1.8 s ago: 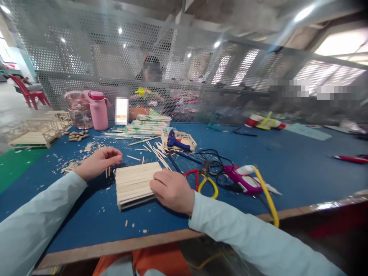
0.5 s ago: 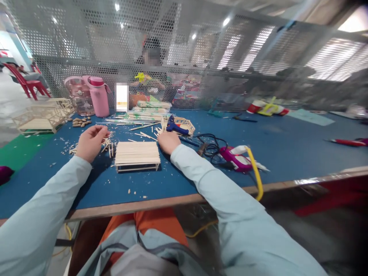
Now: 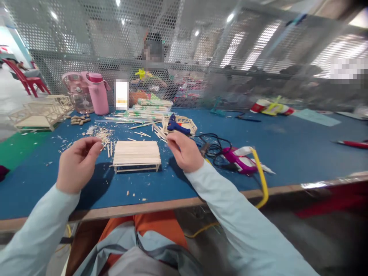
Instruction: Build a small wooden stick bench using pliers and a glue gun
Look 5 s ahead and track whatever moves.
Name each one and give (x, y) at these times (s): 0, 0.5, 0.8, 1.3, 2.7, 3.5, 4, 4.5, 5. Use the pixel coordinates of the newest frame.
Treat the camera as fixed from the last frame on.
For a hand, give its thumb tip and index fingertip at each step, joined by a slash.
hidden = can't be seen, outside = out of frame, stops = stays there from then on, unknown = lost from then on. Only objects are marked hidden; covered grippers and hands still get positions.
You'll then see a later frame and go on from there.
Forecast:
small wooden stick bench: (137, 155) (137, 155) (137, 155) (137, 155) (137, 155) (137, 155) (137, 155) (138, 154) (131, 148)
long thin wooden stick: (161, 133) (137, 161) (137, 162) (138, 163) (148, 143) (162, 132) (158, 104) (158, 106) (159, 108)
left hand: (104, 146)/(103, 143) (112, 169)/(111, 162) (114, 167)/(115, 163) (112, 166)/(113, 164) (96, 165)/(91, 156) (112, 168)/(105, 155) (139, 140)/(141, 127) (149, 147)/(150, 136) (130, 134)/(134, 140)
right hand: (168, 141)/(162, 139) (163, 163)/(156, 163) (164, 163)/(157, 164) (161, 162)/(164, 165) (167, 152)/(168, 153) (173, 147)/(173, 152) (166, 123)/(167, 134) stops

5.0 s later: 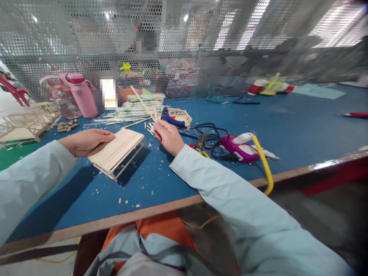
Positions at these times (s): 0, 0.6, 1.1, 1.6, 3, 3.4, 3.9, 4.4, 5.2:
long thin wooden stick: (143, 104) (126, 158) (128, 157) (129, 157) (127, 159) (128, 158) (127, 157) (128, 156) (124, 152)
left hand: (117, 136)/(122, 142) (93, 142)/(97, 141) (105, 170)/(105, 167) (106, 170)/(107, 168) (108, 170)/(109, 170) (109, 170)/(108, 171) (109, 169)/(108, 170) (87, 163)/(88, 161) (99, 153)/(99, 149)
right hand: (153, 121)/(155, 132) (152, 144)/(152, 147) (151, 145)/(151, 146) (151, 145)/(150, 146) (147, 149)/(144, 150) (147, 148)/(145, 147) stops

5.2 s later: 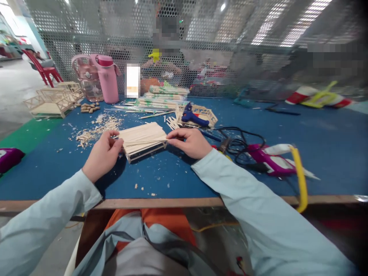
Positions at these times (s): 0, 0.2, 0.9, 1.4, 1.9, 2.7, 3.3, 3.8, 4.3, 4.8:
small wooden stick bench: (143, 140) (152, 140) (152, 136) stops
long thin wooden stick: (145, 142) (152, 144) (158, 128) (151, 149) (153, 147) (195, 145) (161, 137) (155, 139) (155, 143) (151, 143)
left hand: (122, 138)/(121, 134) (130, 134)/(128, 131) (115, 126)/(112, 124) (126, 151)/(123, 143) (130, 154)/(127, 133) (156, 165)/(157, 176) (141, 145)/(140, 152) (129, 137)/(121, 144) (140, 147)/(135, 149) (134, 153)/(131, 146)
right hand: (169, 141)/(167, 140) (172, 144)/(173, 144) (178, 137)/(181, 139) (176, 148)/(179, 148) (177, 146)/(181, 146) (167, 160)/(166, 158) (181, 146)/(179, 138) (191, 126)/(184, 125) (179, 140)/(177, 141) (177, 142)/(176, 145)

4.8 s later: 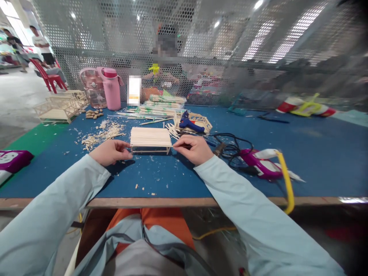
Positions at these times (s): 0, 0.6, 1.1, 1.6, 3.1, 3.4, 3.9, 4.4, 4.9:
left hand: (135, 155)/(133, 149) (133, 147)/(130, 146) (133, 145)/(129, 147) (133, 145)/(129, 148) (133, 145)/(130, 147) (136, 143)/(131, 143) (139, 146)/(131, 141) (138, 145)/(130, 139) (137, 145)/(129, 133)
right hand: (174, 146)/(174, 149) (174, 147)/(173, 149) (173, 146)/(171, 144) (171, 146)/(169, 146) (161, 144)/(159, 144) (162, 144)/(159, 144) (163, 145)/(160, 141) (165, 144)/(161, 144) (165, 145)/(163, 144)

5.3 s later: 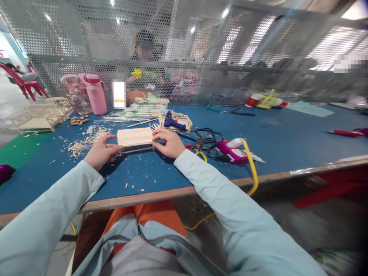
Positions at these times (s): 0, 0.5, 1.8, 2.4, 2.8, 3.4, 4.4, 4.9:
left hand: (124, 146)/(117, 137) (124, 146)/(116, 136) (121, 144)/(118, 137) (103, 129)/(104, 131) (110, 134)/(107, 141) (120, 145)/(116, 150) stops

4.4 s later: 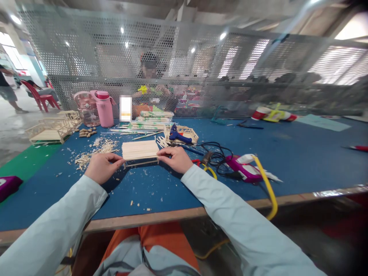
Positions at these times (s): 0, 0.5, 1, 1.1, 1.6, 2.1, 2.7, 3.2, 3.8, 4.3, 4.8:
long thin wooden stick: (140, 157) (142, 157) (142, 157) (142, 158) (142, 157) (142, 157) (142, 158) (141, 156) (140, 156) (142, 155) (152, 154)
left hand: (124, 159)/(124, 162) (125, 160)/(123, 163) (127, 159)/(124, 163) (127, 159)/(124, 162) (127, 160)/(123, 161) (129, 158)/(122, 150) (129, 158)/(121, 149) (129, 157)/(121, 148) (129, 156)/(121, 148) (131, 155)/(133, 152) (148, 157)/(150, 159)

